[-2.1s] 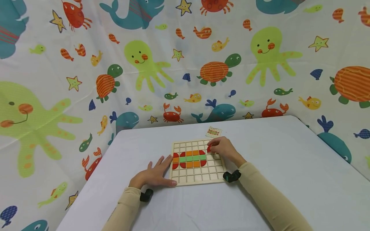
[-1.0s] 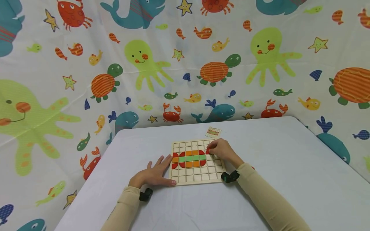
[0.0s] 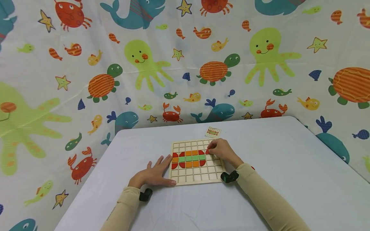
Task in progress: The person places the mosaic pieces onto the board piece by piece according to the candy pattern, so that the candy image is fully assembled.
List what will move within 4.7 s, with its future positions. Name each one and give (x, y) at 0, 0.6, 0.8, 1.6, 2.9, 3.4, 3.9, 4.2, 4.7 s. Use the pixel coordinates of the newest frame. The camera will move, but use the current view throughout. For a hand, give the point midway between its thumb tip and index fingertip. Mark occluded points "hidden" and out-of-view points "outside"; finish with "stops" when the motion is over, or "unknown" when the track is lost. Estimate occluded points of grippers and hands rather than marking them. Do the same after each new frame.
orange square mosaic piece: hidden hidden hidden (236, 174) (236, 173) (237, 168) (233, 157) (226, 150) (210, 146)
right hand: (205, 151) (206, 152) (207, 152) (213, 153) (231, 175) (231, 173) (224, 164) (216, 156) (207, 145)

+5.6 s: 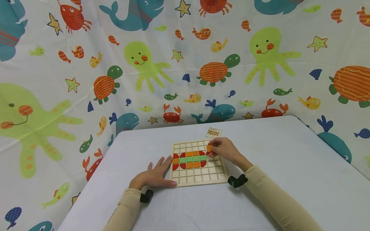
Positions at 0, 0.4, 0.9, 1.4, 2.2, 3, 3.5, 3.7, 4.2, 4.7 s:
orange square mosaic piece: (209, 148) (209, 151) (209, 155) stops
right hand: (206, 147) (208, 151) (207, 154) (208, 155) (207, 155) (207, 157) (207, 157) (207, 157) (209, 156) (225, 151)

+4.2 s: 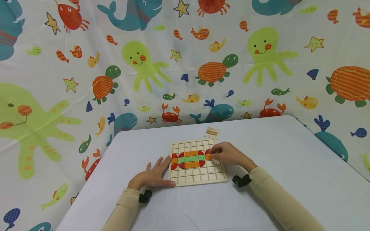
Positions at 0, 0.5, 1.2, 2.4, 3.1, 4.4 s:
red quarter-circle mosaic piece: (252, 168) (252, 168) (252, 168) (250, 163) (251, 158) (248, 155)
right hand: (208, 156) (224, 151) (240, 162) (247, 169) (247, 164) (244, 154)

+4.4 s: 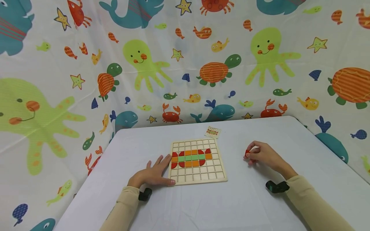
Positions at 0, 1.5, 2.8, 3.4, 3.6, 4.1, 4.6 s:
red quarter-circle mosaic piece: (248, 155) (232, 156) (214, 155) (210, 160) (209, 161) (209, 162) hidden
right hand: (244, 154) (229, 155) (212, 156) (210, 161) (210, 162) (210, 164) unknown

